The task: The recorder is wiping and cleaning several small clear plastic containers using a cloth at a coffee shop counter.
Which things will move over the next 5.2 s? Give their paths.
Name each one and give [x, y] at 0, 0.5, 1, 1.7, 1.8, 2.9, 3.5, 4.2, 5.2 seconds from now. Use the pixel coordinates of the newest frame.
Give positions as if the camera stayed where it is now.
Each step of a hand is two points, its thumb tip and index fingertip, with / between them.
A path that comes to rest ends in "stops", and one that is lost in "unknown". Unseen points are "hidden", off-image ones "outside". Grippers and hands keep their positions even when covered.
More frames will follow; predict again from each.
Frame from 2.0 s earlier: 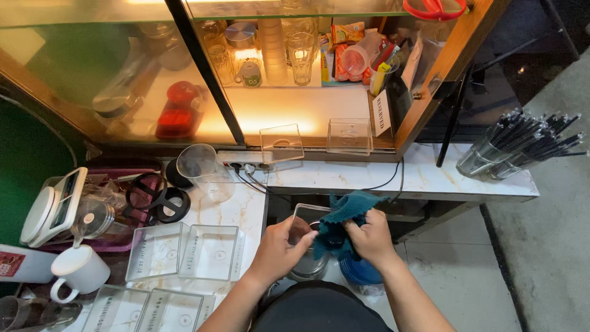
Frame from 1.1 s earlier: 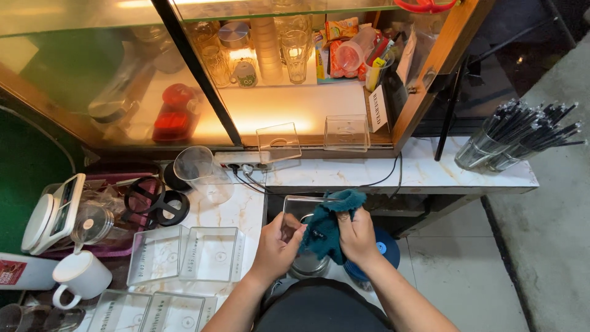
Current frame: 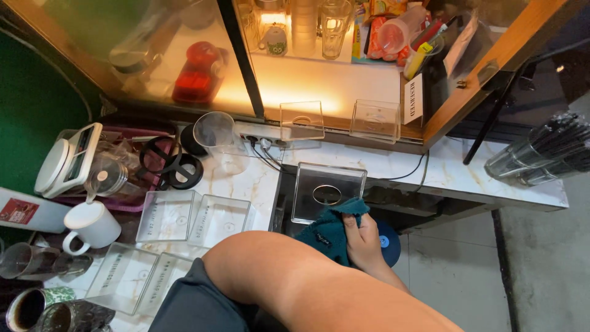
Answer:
teal cleaning cloth: [330, 231] [338, 225] [364, 212] [373, 229] [372, 229] [370, 230] [380, 213] [443, 213] [381, 182]
clear square lid with oval hole: [327, 195] [320, 200] [315, 134] [363, 104] [361, 106] [363, 105] [360, 109] stops
clear square lid with oval hole: [301, 121] [301, 121] [301, 121] [301, 121] [301, 121] [301, 121] [301, 121] [302, 108] [298, 114]
left hand: [365, 259]/[412, 256] [320, 188]/[317, 179] [300, 131]/[302, 125] [346, 100]/[341, 105] [344, 100]/[340, 106] [348, 101]/[340, 108] [277, 131]/[253, 124] [279, 132]/[280, 135] [281, 139]/[286, 142]
right hand: [347, 214]/[341, 213] [347, 208]/[343, 211] [387, 194]/[377, 192] [389, 210]/[382, 216] [387, 208]/[379, 214] [381, 210]/[374, 213] [423, 229]/[397, 203] [477, 243]/[446, 208] [359, 157]/[367, 143]

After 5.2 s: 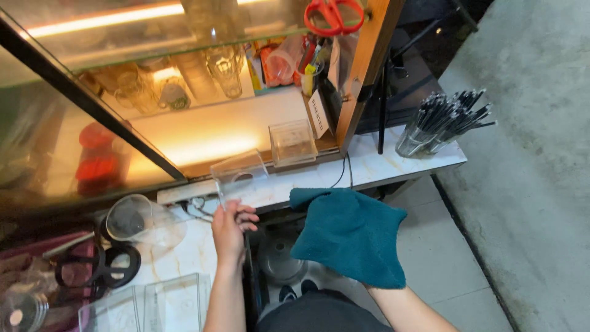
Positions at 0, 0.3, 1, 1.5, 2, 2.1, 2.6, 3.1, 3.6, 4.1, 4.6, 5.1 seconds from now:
teal cleaning cloth: [350, 234] [324, 207] [326, 266] [300, 278] [291, 283] [294, 283] [302, 285] [291, 275] [302, 264] [304, 277] [296, 257] [303, 250]
clear square lid with oval hole: [241, 177] [309, 196] [307, 261] [288, 255] [275, 253] [278, 254] [293, 292] [281, 279] [289, 266] [282, 282] [285, 279] [286, 260]
left hand: [233, 203]/[239, 203] [295, 221]/[300, 224] [300, 265]/[296, 264] [273, 256]/[272, 255] [252, 252]/[259, 253] [256, 254]/[262, 255] [288, 274]/[282, 277] [267, 262]/[269, 258] [269, 266]/[282, 268] [268, 272]/[285, 278] [259, 265]/[286, 256] [268, 257]/[288, 248]
right hand: [319, 220]/[321, 194] [320, 209]/[327, 197] [328, 244]/[327, 237] [308, 255]/[308, 253] [299, 265]/[295, 263] [302, 263]/[300, 262] [299, 270]/[298, 262] [299, 258]/[296, 249] [311, 247]/[308, 241] [309, 266]/[304, 256] [297, 243]/[291, 237] [312, 229]/[308, 227]

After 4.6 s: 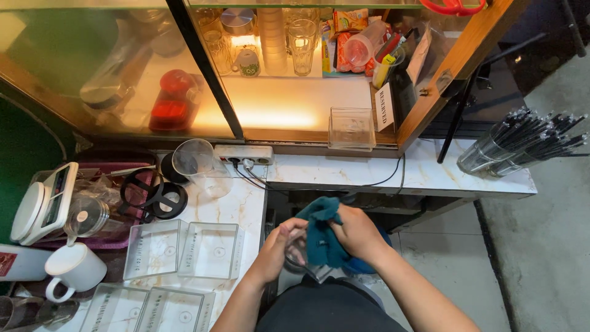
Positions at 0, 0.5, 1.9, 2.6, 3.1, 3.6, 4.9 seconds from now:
teal cleaning cloth: [324, 234] [331, 231] [323, 234] [314, 239] [322, 249] [327, 233] [326, 229]
clear square lid with oval hole: [309, 251] [312, 234] [306, 236] [306, 215] [313, 222] [320, 230] [306, 225]
left hand: [288, 229]/[313, 230] [297, 225]/[317, 224] [289, 216]/[311, 219] [276, 211]/[299, 213] [307, 226]/[308, 244] [295, 223]/[316, 221] [296, 218]/[305, 227]
right hand: [327, 221]/[323, 213] [344, 212]/[341, 210] [338, 215]/[335, 216] [326, 224]/[322, 225] [326, 242]/[328, 236] [343, 210]/[342, 220] [339, 220]/[336, 223]

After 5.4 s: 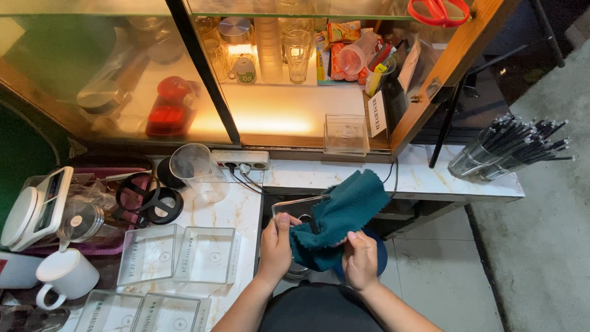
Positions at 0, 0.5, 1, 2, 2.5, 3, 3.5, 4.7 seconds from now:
teal cleaning cloth: [337, 219] [326, 251] [320, 252] [324, 256] [326, 258] [326, 236] [335, 242] [327, 255]
clear square lid with oval hole: [301, 219] [312, 230] [308, 229] [308, 265] [313, 244] [317, 225] [317, 233] [302, 237]
left hand: [284, 216]/[296, 225] [294, 223]/[306, 233] [287, 219]/[301, 229] [306, 236]/[309, 247] [314, 239]/[308, 257] [293, 232]/[309, 229] [308, 240]/[315, 246] [291, 232]/[298, 240]
right hand: [352, 233]/[342, 245] [340, 238]/[340, 245] [332, 236]/[326, 239] [316, 237]/[320, 230] [322, 244]/[331, 237] [350, 217]/[347, 216] [349, 226]/[341, 226] [330, 238]/[330, 237]

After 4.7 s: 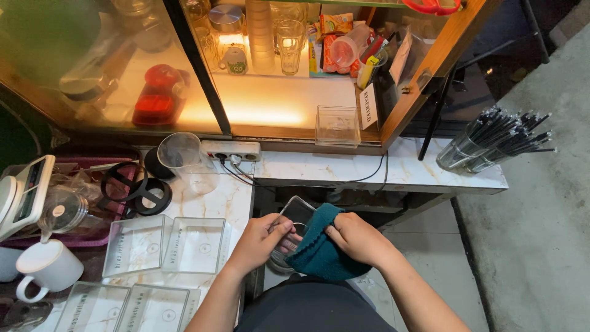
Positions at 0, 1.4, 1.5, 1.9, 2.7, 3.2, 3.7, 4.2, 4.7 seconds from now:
teal cleaning cloth: [323, 245] [319, 240] [321, 236] [329, 239] [315, 239] [331, 223] [328, 239] [321, 229] [341, 247]
clear square lid with oval hole: [298, 228] [305, 214] [307, 218] [300, 233] [303, 251] [316, 215] [313, 245] [313, 205] [316, 144]
left hand: [287, 222]/[293, 230] [294, 215]/[295, 229] [296, 219]/[295, 233] [300, 234]/[290, 248] [306, 241]/[299, 249] [308, 223]/[306, 223] [314, 242]/[309, 240] [300, 211]/[303, 218] [300, 146]/[298, 140]
right hand: [325, 229]/[326, 228] [328, 226]/[320, 220] [330, 226]/[324, 222] [323, 222]/[323, 219] [317, 228]/[314, 225] [341, 212]/[341, 207] [325, 226]/[321, 221] [332, 214]/[325, 206] [345, 237]/[338, 237]

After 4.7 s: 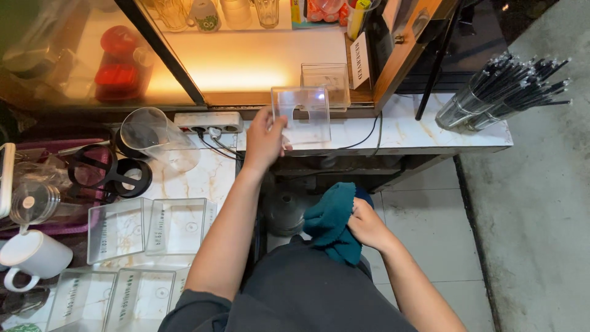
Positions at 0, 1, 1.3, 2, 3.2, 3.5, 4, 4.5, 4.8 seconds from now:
teal cleaning cloth: [333, 223] [385, 226] [364, 208] [342, 219] [337, 220] [344, 215] [346, 210] [343, 207] [324, 223]
clear square lid with oval hole: [301, 114] [325, 84] stops
clear square plastic container: [179, 227] [179, 227] [184, 217] [269, 204] [291, 198] [301, 209] [300, 213] [305, 216] [278, 194]
left hand: [284, 117]/[282, 110] [303, 107]/[289, 106] [249, 194]/[233, 185] [270, 230]/[272, 219] [275, 195]/[279, 172] [280, 203]/[282, 180] [277, 201]/[283, 178] [281, 210]/[288, 185] [250, 187]/[256, 172]
right hand: [336, 213]/[329, 213] [355, 226]/[344, 206] [307, 259]/[294, 246] [304, 235]/[299, 230] [332, 213]/[326, 195] [329, 226]/[326, 207] [330, 227]/[324, 213] [329, 209]/[327, 192] [317, 243]/[311, 222]

